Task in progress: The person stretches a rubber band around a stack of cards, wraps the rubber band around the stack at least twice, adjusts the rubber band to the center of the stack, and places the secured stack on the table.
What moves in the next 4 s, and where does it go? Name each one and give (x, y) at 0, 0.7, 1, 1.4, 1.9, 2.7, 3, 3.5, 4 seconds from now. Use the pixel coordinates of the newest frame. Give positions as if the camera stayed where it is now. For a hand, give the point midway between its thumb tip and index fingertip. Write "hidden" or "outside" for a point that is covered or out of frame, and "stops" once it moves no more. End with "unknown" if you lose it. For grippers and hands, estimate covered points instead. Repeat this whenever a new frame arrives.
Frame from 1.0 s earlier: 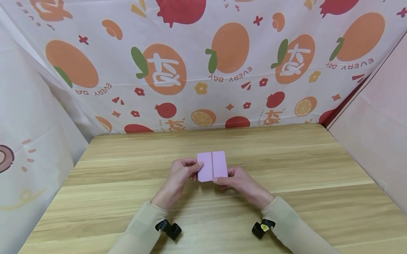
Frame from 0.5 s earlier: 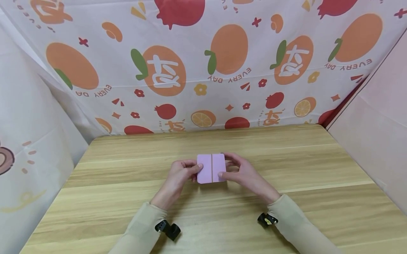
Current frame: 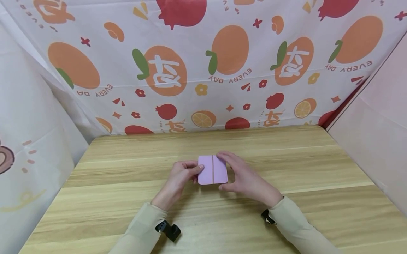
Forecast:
left hand: (194, 168) (194, 163) (198, 169) (198, 174) (196, 176) (198, 178) (197, 179) (195, 181) (194, 182)

